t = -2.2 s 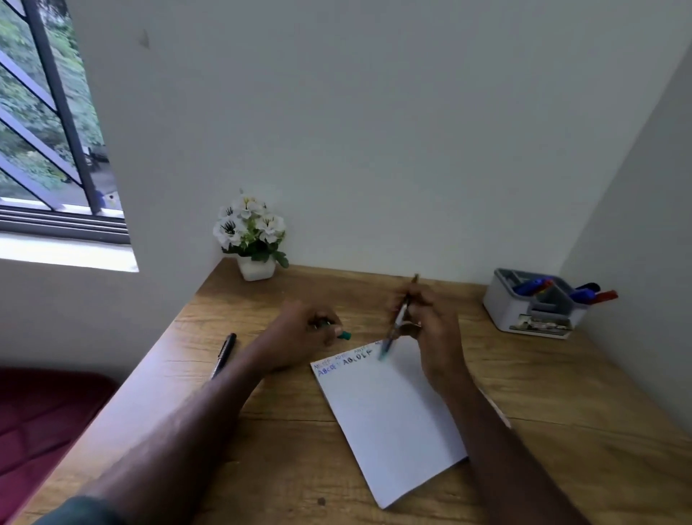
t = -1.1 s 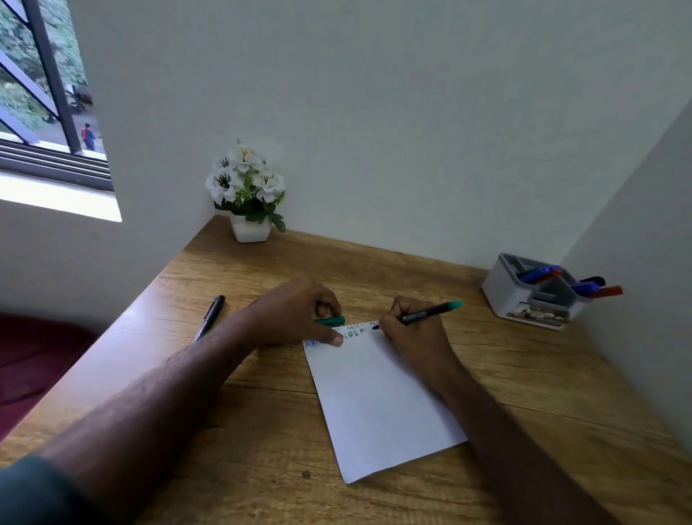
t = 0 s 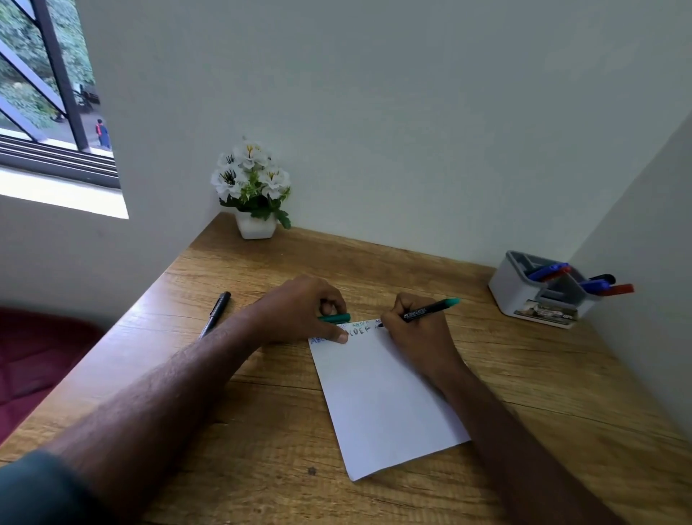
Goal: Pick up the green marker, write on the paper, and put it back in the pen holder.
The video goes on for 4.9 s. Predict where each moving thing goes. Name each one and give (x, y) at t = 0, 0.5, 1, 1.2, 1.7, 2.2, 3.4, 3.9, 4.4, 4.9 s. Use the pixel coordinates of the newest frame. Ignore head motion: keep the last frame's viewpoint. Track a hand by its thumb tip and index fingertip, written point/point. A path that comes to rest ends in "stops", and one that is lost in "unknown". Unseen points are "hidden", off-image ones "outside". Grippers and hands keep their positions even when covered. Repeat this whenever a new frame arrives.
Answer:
green marker: (421, 312) (421, 313) (423, 311) (425, 312) (425, 311) (427, 311) (429, 310) (431, 309) (465, 305) (425, 312)
green marker cap: (335, 318) (335, 318) (336, 318) (336, 318) (335, 318) (335, 319) (335, 318) (335, 319) (343, 316) (347, 296)
left hand: (349, 333)/(349, 307) (349, 333)/(349, 308) (349, 332)/(350, 308) (349, 332)/(350, 308) (349, 331)/(350, 307) (348, 332)/(350, 307) (350, 332)/(351, 306) (349, 333)/(350, 308) (340, 321)/(343, 311) (341, 300)/(348, 296)
right hand: (388, 316)/(401, 326) (388, 317)/(405, 326) (390, 315)/(406, 324) (390, 315)/(407, 325) (389, 313)/(408, 325) (390, 314)/(410, 323) (393, 312)/(411, 325) (394, 311)/(414, 324) (422, 295)/(433, 301) (394, 307)/(392, 312)

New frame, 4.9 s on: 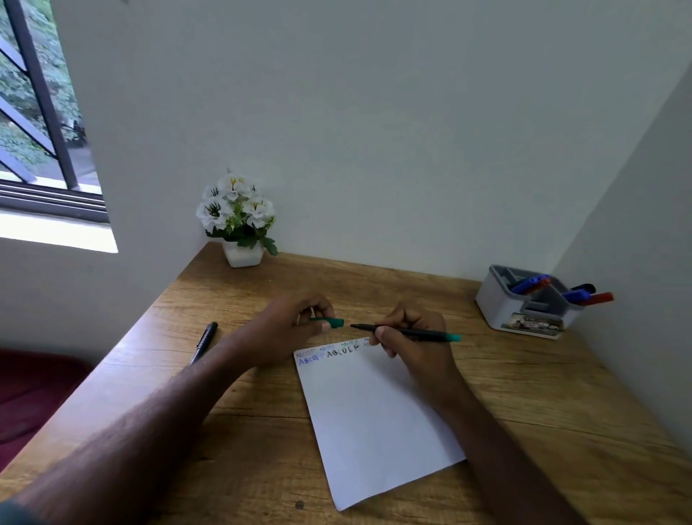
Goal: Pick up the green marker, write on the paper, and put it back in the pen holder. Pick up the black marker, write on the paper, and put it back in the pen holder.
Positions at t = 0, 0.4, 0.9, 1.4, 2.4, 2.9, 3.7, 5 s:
green marker: (409, 332) (397, 335) (392, 331) (454, 257) (537, 276) (572, 284) stops
green marker cap: (330, 322) (342, 329) (348, 330) hidden hidden (585, 278) stops
black marker: (203, 343) (203, 343) (203, 343) (203, 343) (203, 343) (203, 343) (236, 314) (426, 327)
black marker cap: (209, 332) (209, 332) (209, 332) (209, 332) (209, 332) (214, 323) (223, 307) (355, 331)
left hand: (327, 325)/(334, 320) (338, 329)/(345, 329) (346, 331)/(353, 333) (417, 305)/(410, 303) (484, 305)/(483, 300) (305, 310)/(294, 314) (213, 321)/(225, 299) (368, 338)/(352, 329)
right hand: (378, 329)/(376, 334) (365, 333)/(370, 334) (358, 328)/(368, 333) (464, 280)/(451, 267) (584, 266)/(585, 264) (338, 316)/(333, 319) (246, 323)/(243, 310) (403, 313)/(394, 318)

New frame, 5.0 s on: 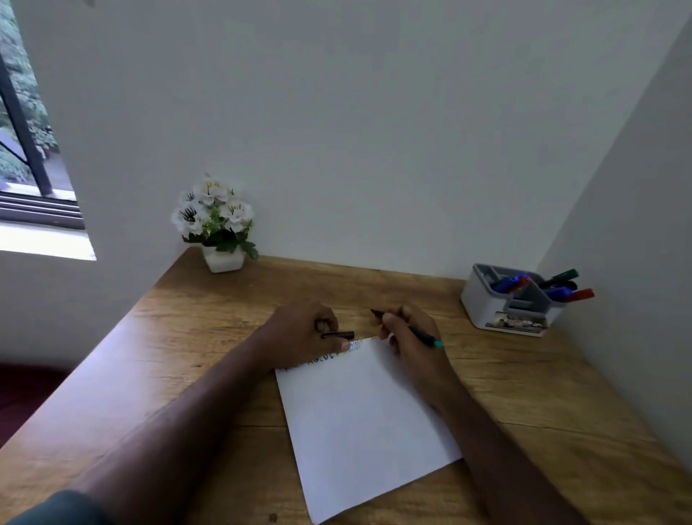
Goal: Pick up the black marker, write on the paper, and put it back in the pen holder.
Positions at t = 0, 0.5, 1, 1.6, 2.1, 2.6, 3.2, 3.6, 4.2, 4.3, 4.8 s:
right hand: (384, 316)/(375, 321) (381, 340)/(388, 348) (376, 338)/(386, 347) (378, 338)/(392, 347) (379, 337)/(393, 348) (382, 336)/(394, 345) stops

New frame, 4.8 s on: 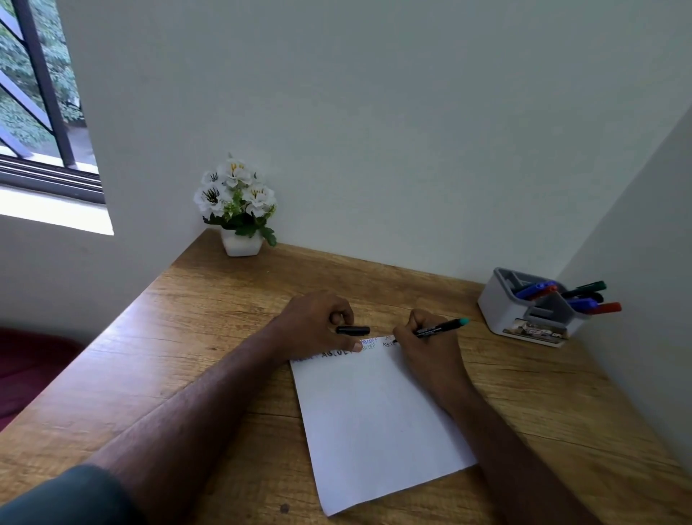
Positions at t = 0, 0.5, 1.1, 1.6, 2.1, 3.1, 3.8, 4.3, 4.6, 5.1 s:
black marker: (432, 330) (442, 331) (437, 331) (438, 332) (438, 331) (438, 331) (416, 330) (416, 329) (403, 309) (421, 291)
black marker cap: (353, 330) (353, 330) (353, 330) (353, 331) (352, 330) (363, 308) (370, 319) (370, 325) (370, 321) (445, 316)
white sheet of paper: (376, 420) (376, 420) (376, 420) (376, 420) (376, 420) (376, 420) (376, 420) (376, 420) (376, 420) (379, 395)
left hand: (362, 345)/(350, 324) (362, 346)/(349, 326) (362, 345)/(350, 324) (363, 345)/(350, 324) (362, 346)/(351, 325) (360, 313)/(366, 309) (374, 323)/(376, 320) (376, 328)/(381, 328) (378, 351)/(374, 326) (380, 339)/(397, 334)
right hand: (399, 331)/(415, 342) (408, 332)/(420, 343) (405, 332)/(418, 343) (405, 333)/(417, 344) (404, 333)/(417, 343) (408, 324)/(410, 331) (391, 326)/(397, 332) (383, 330)/(391, 332) (387, 320)/(383, 312) (432, 305)/(422, 302)

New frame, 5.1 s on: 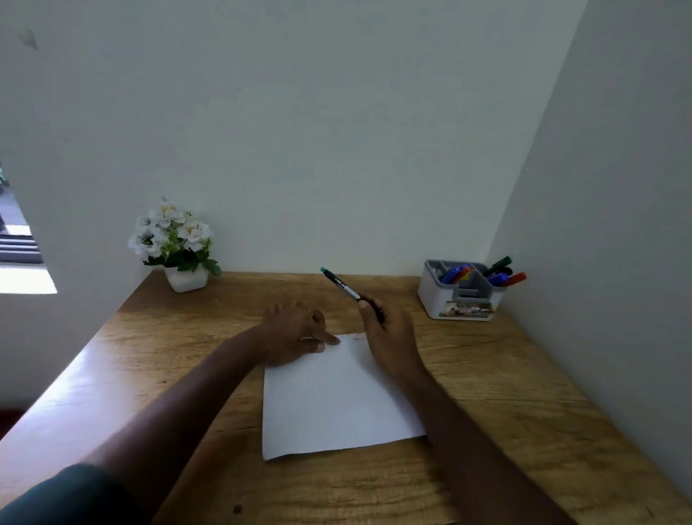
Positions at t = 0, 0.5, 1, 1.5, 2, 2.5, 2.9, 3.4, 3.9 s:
black marker: (351, 292) (520, 250) (489, 242) (470, 251) (453, 259) stops
black marker cap: (376, 311) (546, 248) (508, 230) (481, 242) (457, 253) stops
white sheet of paper: (337, 395) (341, 396) (341, 396) (341, 396) (341, 396) (341, 396) (341, 396) (335, 379) (334, 387)
grey plastic pen holder: (461, 291) (461, 291) (461, 291) (461, 291) (463, 291) (471, 279) stops
left hand: (326, 342)/(341, 336) (420, 288)/(420, 286) (417, 294)/(417, 292) (424, 292)/(423, 289) (449, 304)/(435, 286) (454, 299)/(445, 275) (422, 304)/(414, 289) (282, 369)/(269, 334) (286, 378)/(274, 337)
right hand: (363, 303)/(354, 302) (524, 243)/(527, 244) (486, 233)/(490, 234) (440, 248)/(444, 260) (528, 272)/(501, 289) (536, 255)/(499, 277) (495, 299)/(492, 301) (388, 360)/(389, 351) (380, 364)/(382, 349)

